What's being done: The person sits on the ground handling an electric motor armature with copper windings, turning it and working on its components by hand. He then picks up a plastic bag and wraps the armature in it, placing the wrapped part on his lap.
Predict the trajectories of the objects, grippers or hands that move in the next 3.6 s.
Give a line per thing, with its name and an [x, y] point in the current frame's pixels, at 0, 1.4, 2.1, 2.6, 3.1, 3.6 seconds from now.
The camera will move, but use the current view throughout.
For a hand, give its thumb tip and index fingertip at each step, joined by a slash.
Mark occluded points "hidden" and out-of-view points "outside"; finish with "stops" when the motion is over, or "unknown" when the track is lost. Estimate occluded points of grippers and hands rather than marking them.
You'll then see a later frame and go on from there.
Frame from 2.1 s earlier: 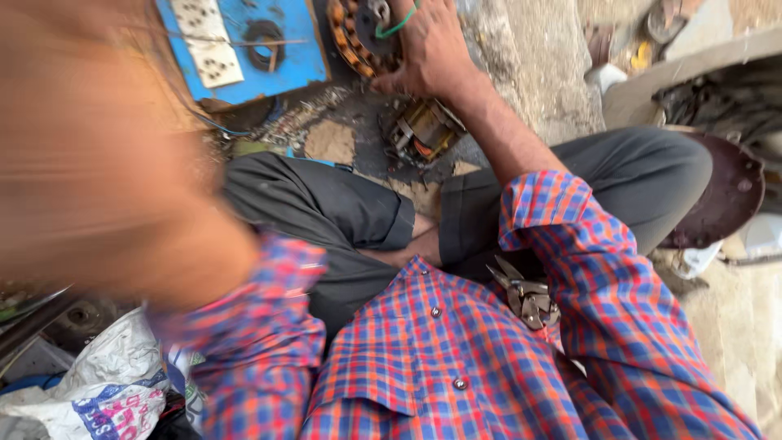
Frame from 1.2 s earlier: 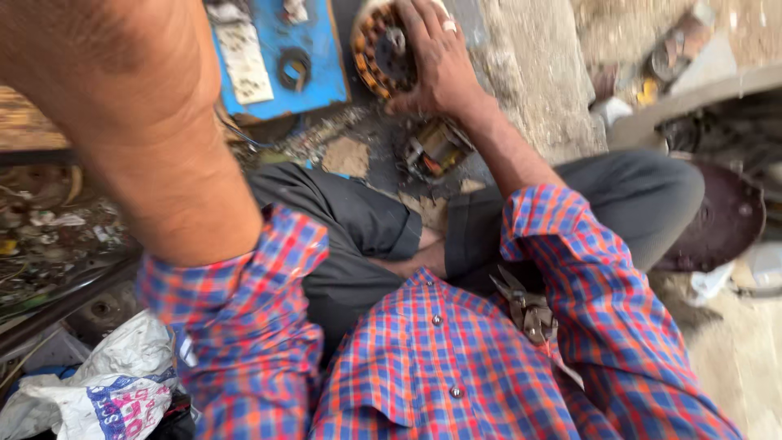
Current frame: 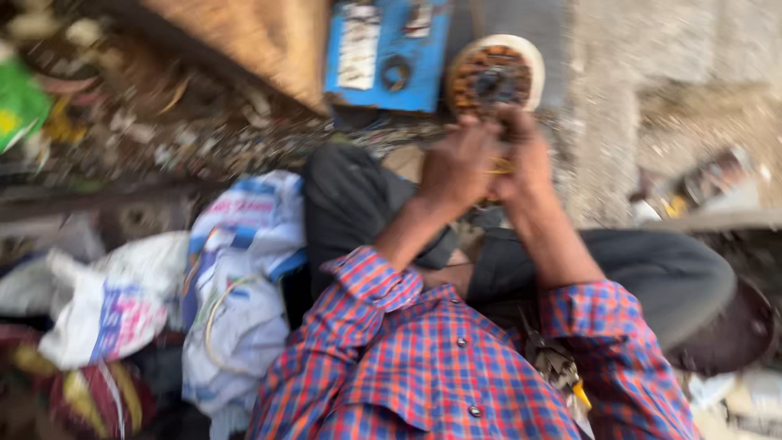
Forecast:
left hand: [498, 158]/[496, 137] [451, 224]/[430, 152] [218, 93]/[248, 130] [122, 125]/[125, 143] [164, 102]/[145, 90] [484, 105]/[485, 76]
right hand: [508, 108]/[488, 114] [456, 122]/[416, 135] [468, 118]/[452, 106] [529, 100]/[529, 79] [580, 128]/[601, 104] [542, 147]/[558, 124]

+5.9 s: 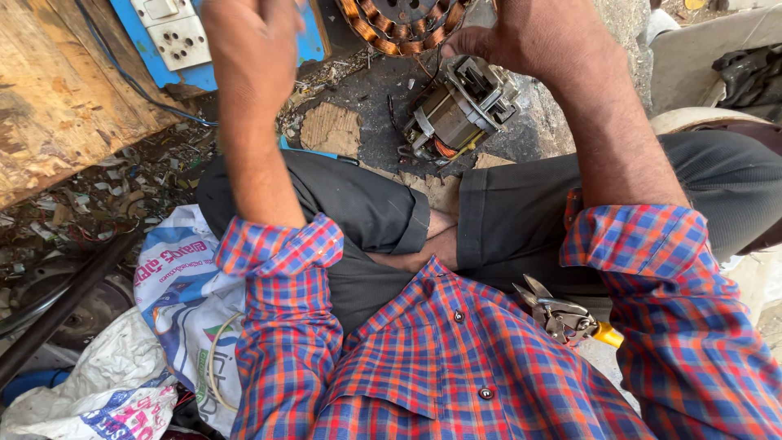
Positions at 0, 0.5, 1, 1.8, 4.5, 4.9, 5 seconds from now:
round motor armature with copper windings: hidden [404, 16] [409, 14] [419, 21] hidden outside outside
left hand: outside/[291, 11] [353, 30]/[333, 26] [399, 54]/[399, 46] [400, 39]/[397, 36] [254, 381]/[253, 375] [232, 342]/[207, 337] [224, 318]/[190, 309]

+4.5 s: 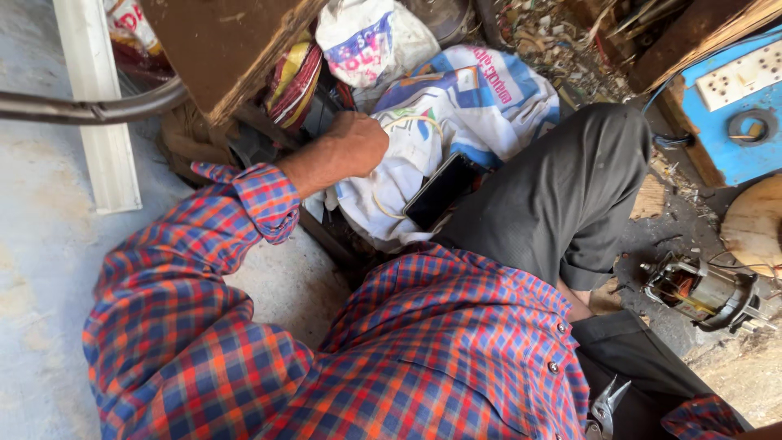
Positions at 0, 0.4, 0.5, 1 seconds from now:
left hand: [368, 157]/[368, 154] [447, 136]/[451, 114] [469, 127]/[484, 99] outside

